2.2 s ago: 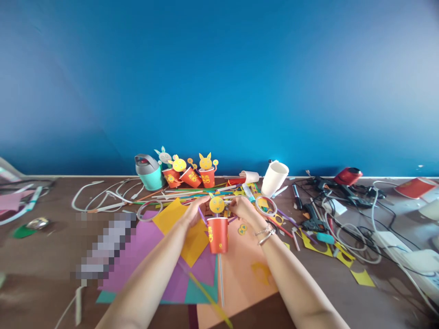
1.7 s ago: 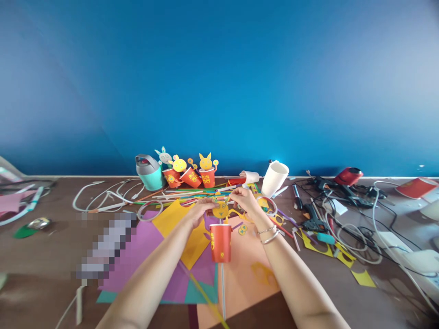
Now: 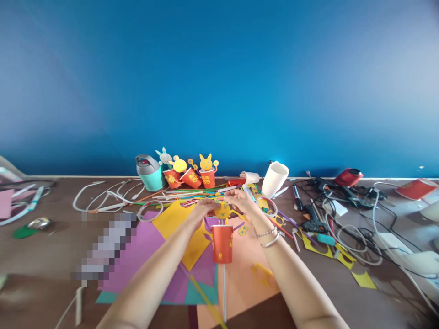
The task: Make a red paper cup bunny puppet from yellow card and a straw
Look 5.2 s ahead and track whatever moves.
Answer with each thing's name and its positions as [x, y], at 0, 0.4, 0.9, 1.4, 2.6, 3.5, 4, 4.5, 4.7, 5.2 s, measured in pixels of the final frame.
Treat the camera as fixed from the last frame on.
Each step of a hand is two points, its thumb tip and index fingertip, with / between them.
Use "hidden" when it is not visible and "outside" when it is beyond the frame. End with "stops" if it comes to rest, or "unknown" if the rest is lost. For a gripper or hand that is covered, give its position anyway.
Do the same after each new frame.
right hand: [224, 197]/[225, 197] [220, 202]/[226, 207] [221, 202]/[228, 207] unknown

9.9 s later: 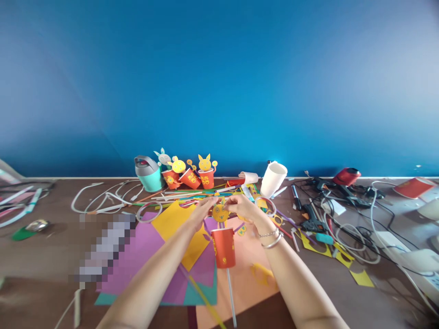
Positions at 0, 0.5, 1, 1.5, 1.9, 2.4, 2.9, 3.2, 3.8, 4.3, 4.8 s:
red paper cup puppet with yellow bunny head and straws: [224, 248] [229, 220] [211, 193] [214, 195] [215, 196] [216, 197] [215, 197] [219, 201] [216, 197] stops
left hand: [217, 197]/[220, 200] [224, 218]/[230, 210] [208, 192]/[210, 185] [213, 196]/[215, 191] [215, 197]/[217, 192] [215, 197]/[217, 193] [213, 198]/[215, 191] [217, 202]/[218, 188] [212, 197]/[215, 187] [213, 195]/[216, 192] [213, 196]/[216, 191]
right hand: [225, 208]/[226, 209] [239, 183]/[239, 187] [218, 219]/[222, 222] [216, 218]/[219, 221] [218, 220]/[221, 223] [220, 223]/[224, 225] [229, 198]/[228, 204] [233, 187]/[235, 194] [230, 193]/[231, 202] [219, 218]/[220, 221] [229, 197]/[227, 200]

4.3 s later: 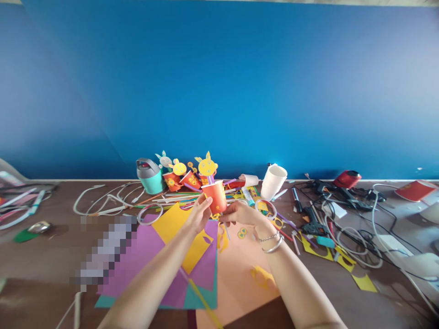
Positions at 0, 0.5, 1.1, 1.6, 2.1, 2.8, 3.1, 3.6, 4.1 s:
red paper cup puppet with yellow bunny head and straws: [215, 197] [216, 198] [216, 198] [218, 200] [222, 205] stops
left hand: [213, 198]/[216, 195] [213, 199]/[216, 194] [214, 199]/[217, 195] [216, 201]/[217, 189] [218, 207]/[222, 192] [218, 207]/[222, 197] [219, 209]/[224, 199] stops
right hand: [219, 220]/[221, 223] [229, 200]/[228, 202] [226, 223]/[229, 225] [233, 193]/[231, 193] [234, 191]/[235, 198] [237, 188]/[239, 195] [237, 187]/[240, 195] [240, 188]/[241, 198] [236, 194]/[241, 201]

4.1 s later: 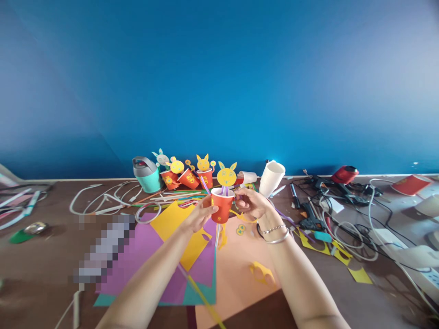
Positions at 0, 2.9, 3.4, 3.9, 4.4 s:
red paper cup puppet with yellow bunny head and straws: [222, 205] [224, 211] [217, 203] [218, 210] [219, 217]
left hand: [218, 208]/[222, 195] [220, 208]/[224, 202] [216, 198]/[217, 195] unknown
right hand: [234, 191]/[239, 198] [234, 192]/[239, 202] [242, 204]/[242, 207] [248, 224]/[239, 221] [245, 225]/[241, 224]

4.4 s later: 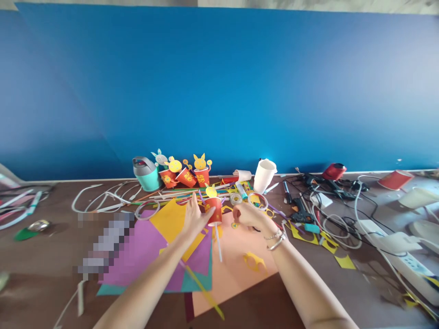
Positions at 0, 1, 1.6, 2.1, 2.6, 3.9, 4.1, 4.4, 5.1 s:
thin white tape roll: [257, 202] [256, 197] [255, 198] [226, 190] stops
left hand: [213, 207]/[203, 193] [225, 211]/[227, 211] [221, 204]/[222, 205] [224, 206]/[226, 206] [221, 203]/[222, 203] [218, 200]/[219, 201] stops
right hand: [239, 219]/[235, 217] [250, 195]/[246, 194] [258, 202]/[255, 203] [230, 197]/[225, 192] [229, 198]/[225, 196] [227, 199]/[224, 197] stops

